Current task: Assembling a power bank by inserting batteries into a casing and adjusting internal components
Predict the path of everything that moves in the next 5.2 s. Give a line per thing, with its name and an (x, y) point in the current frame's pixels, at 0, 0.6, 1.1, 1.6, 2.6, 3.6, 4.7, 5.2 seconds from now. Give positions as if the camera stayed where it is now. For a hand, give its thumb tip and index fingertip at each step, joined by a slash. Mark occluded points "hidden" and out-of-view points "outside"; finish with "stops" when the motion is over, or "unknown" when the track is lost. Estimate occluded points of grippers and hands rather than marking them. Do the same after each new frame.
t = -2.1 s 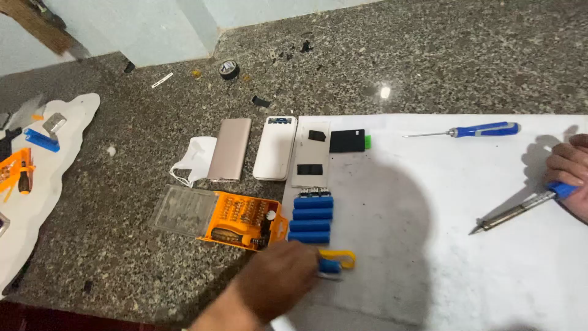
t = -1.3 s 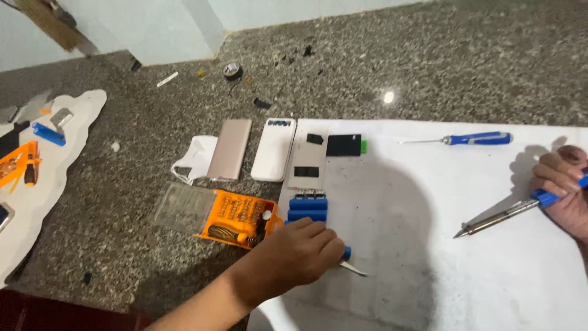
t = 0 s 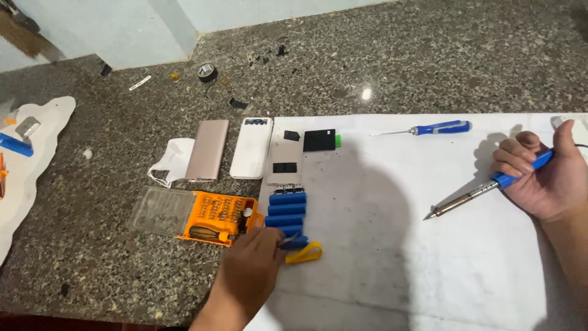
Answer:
blue-handled soldering iron: (487, 187) (484, 186) (483, 183) (467, 178) (445, 174) (442, 174) (452, 139) (456, 147)
metal tweezers: (288, 240) (264, 240) (253, 248) hidden hidden (393, 132) (396, 154) (402, 137)
blue battery pack: (287, 219) (285, 221) (278, 223) (287, 220) (295, 210) (296, 201) stops
left hand: (281, 245)/(279, 243) (267, 250)/(264, 236) (274, 253)/(259, 250) (316, 221)/(274, 195) (309, 206)/(277, 193) (392, 140)/(394, 157) (409, 146)/(408, 156) (416, 138)/(396, 161)
right hand: (571, 116)/(539, 147) (569, 115)/(537, 146) (564, 110)/(533, 142) (557, 113)/(521, 141) (523, 120)/(504, 147) (518, 118)/(499, 143) (541, 95)/(515, 117) unknown

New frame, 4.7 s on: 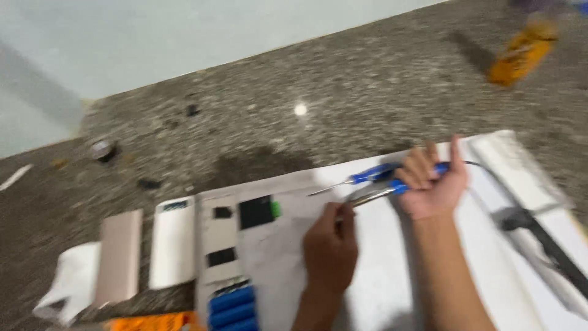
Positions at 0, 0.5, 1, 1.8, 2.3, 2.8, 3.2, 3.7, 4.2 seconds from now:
blue-handled soldering iron: (388, 190) (388, 192) (388, 192) (395, 200) (404, 196) (412, 194) (424, 183) (432, 180) (467, 142)
metal tweezers: (338, 217) (339, 212) (184, 266) (218, 241) (271, 186) (244, 192) (281, 194) (330, 198) (382, 203)
left hand: (349, 209)/(351, 217) (354, 215)/(340, 240) (221, 250)/(200, 274) (246, 250)/(230, 253) (277, 224)/(269, 209) (259, 235)/(241, 213) (319, 200)/(302, 209) (321, 210)/(319, 199) (378, 214)/(381, 204)

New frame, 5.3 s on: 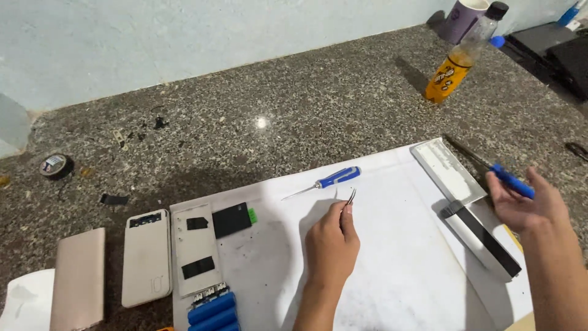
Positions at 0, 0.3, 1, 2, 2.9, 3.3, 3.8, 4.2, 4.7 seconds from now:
blue-handled soldering iron: (487, 165) (465, 158) stops
metal tweezers: (350, 200) (351, 199) (321, 193) (399, 166) (399, 178) stops
white power bank casing shell: (447, 172) (447, 172) (392, 199) (357, 252) (355, 274) (355, 276) (349, 250) stops
small green plastic piece: (252, 216) (252, 216) (252, 216) (252, 216) (249, 216) (253, 211) (350, 189) (346, 200) (345, 207)
left hand: (347, 211)/(350, 208) (347, 211)/(350, 211) (321, 200)/(321, 187) (328, 238)/(350, 197) (326, 219)/(322, 204) (324, 223)/(320, 199) (318, 219)/(329, 202) (326, 209)/(331, 199) (349, 211)/(347, 194)
right hand: (532, 168)/(520, 178) (463, 176)/(468, 169) (369, 210)/(398, 168) (385, 167)/(384, 161) (253, 226)/(255, 212) (256, 215)/(255, 207) (355, 192)/(353, 189) (354, 202)/(350, 194) (350, 207)/(350, 202)

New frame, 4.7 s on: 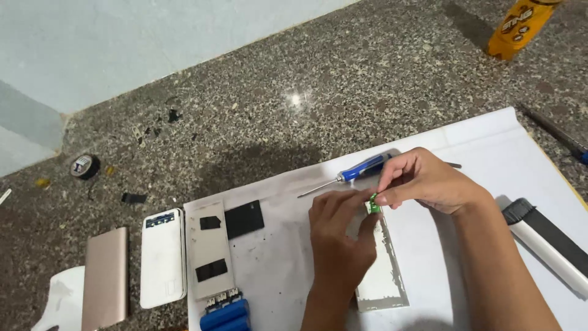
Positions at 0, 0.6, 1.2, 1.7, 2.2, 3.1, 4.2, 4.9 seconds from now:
small green plastic piece: (373, 202) (370, 203) (365, 195) (366, 191) (368, 192) (375, 199) (375, 209) (373, 214)
left hand: (374, 211)/(372, 191) (375, 204)/(371, 191) (358, 201)/(373, 202) (355, 201)/(355, 183) (365, 201)/(359, 185) (372, 203)/(370, 194) (376, 211)/(373, 194) (358, 222)/(366, 192)
right hand: (379, 202)/(380, 195) (377, 197)/(376, 192) (380, 194)/(374, 188) (383, 193)/(378, 184) (382, 193)/(380, 185) (383, 206)/(377, 199) (377, 202)/(373, 194) (371, 208)/(373, 207)

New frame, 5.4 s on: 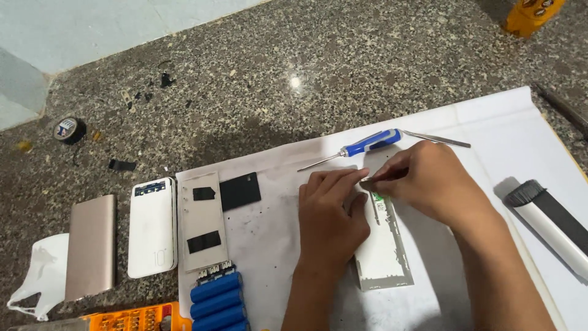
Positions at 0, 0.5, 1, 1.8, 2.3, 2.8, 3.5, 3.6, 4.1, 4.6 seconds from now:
left hand: (356, 199)/(368, 170) (356, 199)/(364, 171) (370, 199)/(366, 172) (367, 198)/(371, 174) (357, 193)/(369, 172) (358, 194)/(368, 173) (360, 193)/(368, 173) (361, 195)/(369, 173) (357, 200)/(368, 174) (359, 194)/(368, 174)
right hand: (373, 190)/(375, 185) (378, 189)/(374, 185) (373, 189)/(371, 186) (378, 190)/(376, 186) (375, 193)/(374, 187) (370, 192)/(374, 181) (376, 183)/(385, 176) (374, 185)/(383, 179) stops

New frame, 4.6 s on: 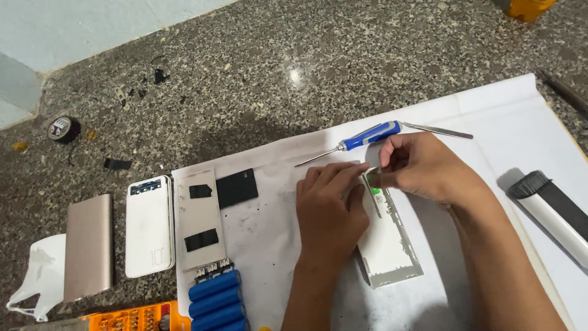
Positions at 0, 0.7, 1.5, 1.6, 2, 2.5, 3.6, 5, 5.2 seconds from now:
metal tweezers: (438, 130) (438, 130) (435, 127) (435, 126) (415, 124) stops
blue and grey screwdriver: (355, 142) (355, 142) (355, 142) (355, 142) (356, 138) (416, 109) (418, 156) stops
left hand: (358, 188)/(367, 168) (360, 187)/(368, 168) (354, 183)/(367, 173) (352, 181)/(364, 170) (349, 180)/(349, 166) stops
right hand: (370, 187)/(381, 174) (372, 188)/(381, 173) (424, 132)/(430, 119) (418, 136)/(417, 114) (366, 144)/(363, 128) (426, 115)/(439, 82) (487, 85)/(461, 140) (469, 81)/(467, 131) (460, 85)/(462, 134)

